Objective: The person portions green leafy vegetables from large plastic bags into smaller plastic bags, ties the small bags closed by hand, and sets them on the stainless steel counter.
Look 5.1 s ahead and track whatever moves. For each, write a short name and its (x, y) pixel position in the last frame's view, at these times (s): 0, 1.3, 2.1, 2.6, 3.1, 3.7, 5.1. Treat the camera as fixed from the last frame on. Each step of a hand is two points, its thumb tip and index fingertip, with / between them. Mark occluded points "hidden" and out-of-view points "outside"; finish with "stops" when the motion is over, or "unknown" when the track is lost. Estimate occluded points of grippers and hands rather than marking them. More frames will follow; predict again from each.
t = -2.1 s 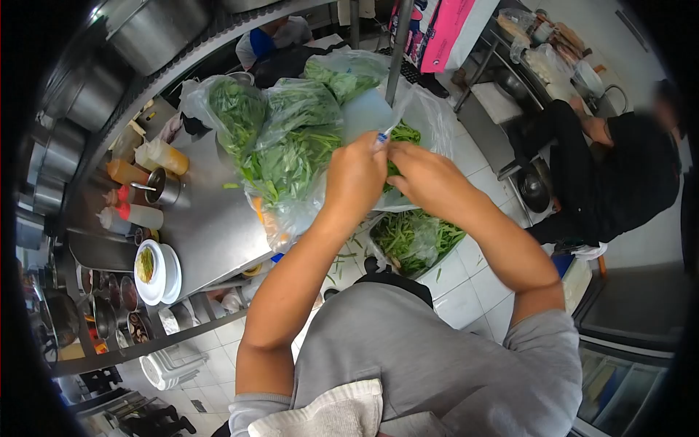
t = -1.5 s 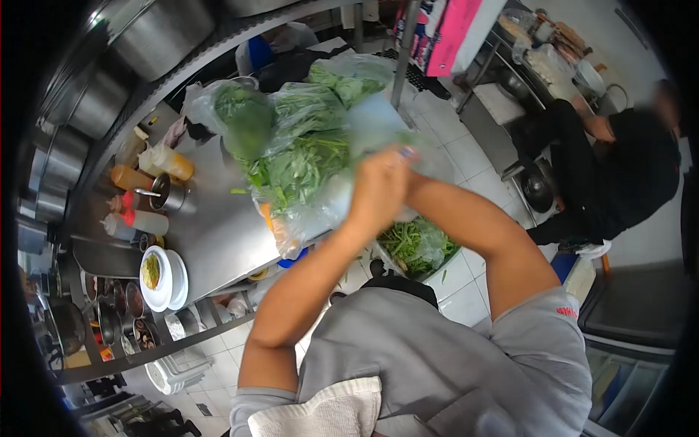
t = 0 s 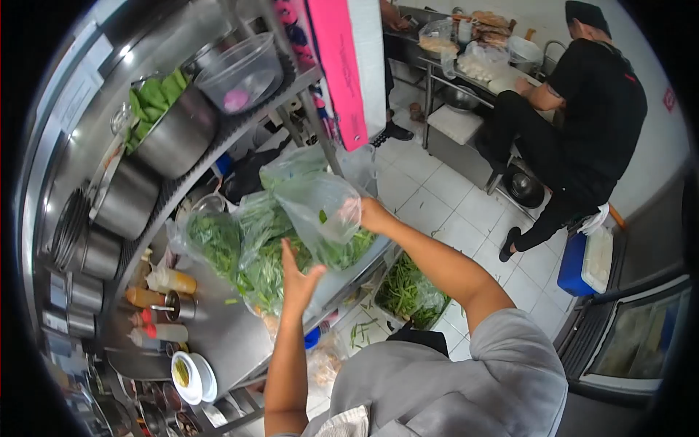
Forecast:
clear plastic bag of greens: (331, 227) (340, 239) (319, 235) (326, 251) (350, 238) (352, 249) (341, 239)
left hand: (323, 262)/(283, 237) (331, 233)/(320, 226) (295, 222)/(298, 210) (314, 246)/(317, 229) (357, 267)/(363, 251) (345, 272)/(319, 248) (337, 238)/(332, 235)
right hand: (342, 211)/(340, 207) (324, 217)/(327, 218) (309, 217)/(306, 200) (325, 243)/(340, 241) (333, 250)/(331, 246) (343, 253)/(335, 245) (332, 240)/(338, 233)

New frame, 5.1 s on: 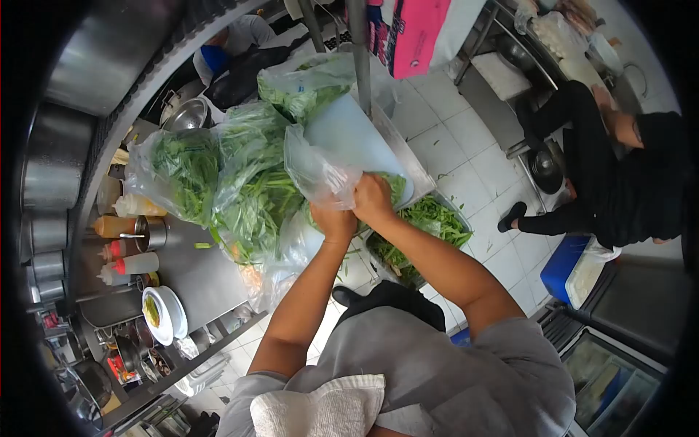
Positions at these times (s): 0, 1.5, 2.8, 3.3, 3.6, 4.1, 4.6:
clear plastic bag of greens: (352, 188) (342, 213) (352, 201) (349, 174) (362, 179) (358, 224) (353, 224)
left hand: (348, 185)/(342, 180) (345, 193)/(338, 174) (348, 193)/(344, 167) (309, 161)/(325, 167) (324, 167)/(342, 173) (325, 189)/(347, 167) (362, 205)/(362, 195)
right hand: (340, 187)/(349, 178) (364, 209)/(365, 172) (312, 223)/(310, 219) (356, 219)/(390, 177) (350, 195)/(366, 158) (356, 198)/(340, 182) (353, 159)/(353, 169)

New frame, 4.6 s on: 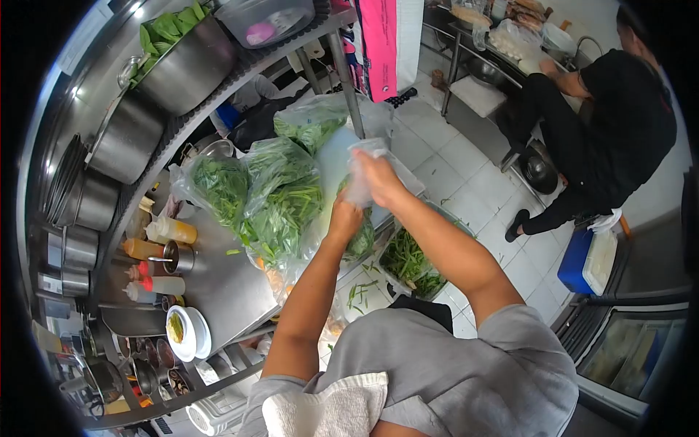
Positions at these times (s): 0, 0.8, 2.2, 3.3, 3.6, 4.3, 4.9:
clear plastic bag of greens: (358, 213) (343, 212) (338, 236) (367, 262) (358, 288) (348, 219) (347, 212)
left hand: (364, 202)/(364, 195) (331, 184)/(337, 174) (354, 212)/(351, 202) (365, 188)/(373, 186) (366, 237)/(368, 234) (343, 193)/(345, 198) (342, 201)/(346, 192)
right hand: (350, 155)/(352, 165) (355, 186)/(340, 179) (380, 204)/(382, 202) (363, 221)/(361, 226) (362, 202)/(364, 201) (352, 217)/(353, 212) (356, 199)/(353, 201)

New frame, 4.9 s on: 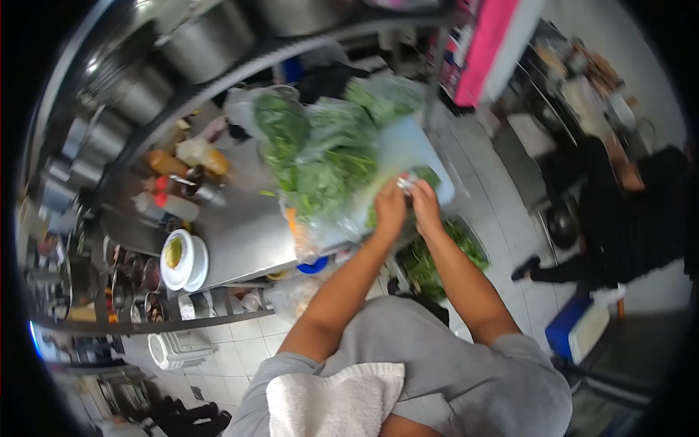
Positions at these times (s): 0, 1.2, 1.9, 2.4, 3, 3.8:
clear plastic bag of greens: (406, 191) (412, 190) (407, 194) (410, 198) (239, 214) (234, 224)
clear plastic bag of greens: (382, 98) (382, 98) (382, 98) (382, 98) (382, 98) (410, 130)
left hand: (398, 181)/(404, 174) (398, 183)/(406, 174) (408, 193)/(408, 184) (400, 194)/(402, 177) (227, 222)/(220, 211) (320, 177)/(330, 172)
right hand: (410, 184)/(407, 185) (419, 181)/(412, 180) (426, 157)/(420, 159) (426, 155)/(415, 153) (424, 142)/(427, 126) (405, 92)/(406, 91)

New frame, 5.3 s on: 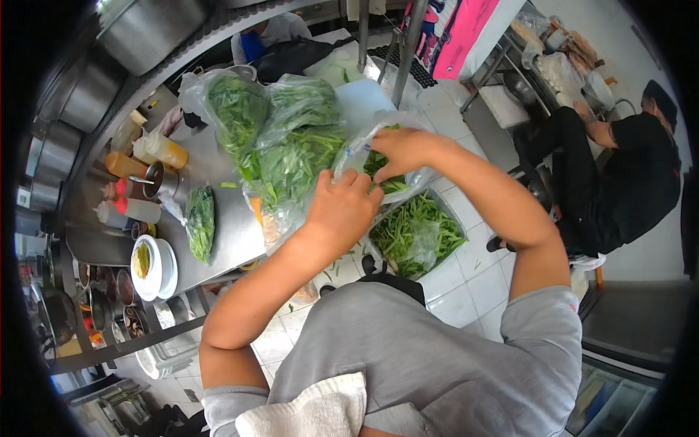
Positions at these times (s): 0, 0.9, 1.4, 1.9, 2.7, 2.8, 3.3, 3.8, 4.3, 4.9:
clear plastic bag of greens: (388, 164) (375, 169) (384, 171) (380, 164) (396, 167) (405, 163) (391, 141) (386, 164) (378, 160) (387, 166)
left hand: (364, 209)/(375, 190) (409, 225)/(412, 218) (373, 185)/(365, 185) (350, 192)/(346, 181) (391, 173)/(392, 148) (381, 162)/(381, 149) (377, 139)/(372, 124) (385, 166)/(384, 153) (380, 160)/(377, 151) (400, 163)/(383, 146)
right hand: (385, 177)/(365, 143) (351, 158)/(345, 147) (373, 169)/(379, 157) (455, 141)/(440, 120) (420, 121)/(420, 123) (449, 118)/(443, 111) (393, 128)/(394, 122) (382, 160)/(390, 139) (387, 150)/(387, 137) (331, 159)/(336, 156)

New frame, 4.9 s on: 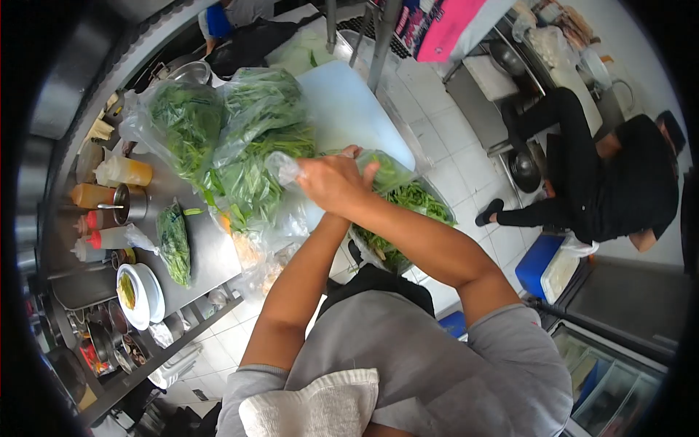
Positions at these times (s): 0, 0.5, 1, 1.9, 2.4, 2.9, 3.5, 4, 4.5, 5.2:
clear plastic bag of greens: (366, 172) (375, 152) (370, 160) (349, 225) (351, 221) (319, 206) (336, 168) (321, 194) (325, 191) (310, 179)
left hand: (380, 166)/(359, 145) (347, 121)/(344, 143) (354, 146)/(339, 109) (351, 169)/(356, 155) (363, 184)/(363, 158) (265, 133)/(300, 162) (306, 151)/(304, 123) (323, 170)/(318, 132) (314, 164)/(312, 122) (295, 150)/(302, 125)
right hand: (298, 175)/(304, 168) (370, 183)/(396, 149) (370, 151)/(362, 133) (352, 141)/(341, 127) (305, 122)/(287, 123) (347, 250)/(363, 163) (337, 161)/(331, 137) (329, 142)/(301, 146) (334, 131)/(305, 132) (316, 141)/(353, 94)

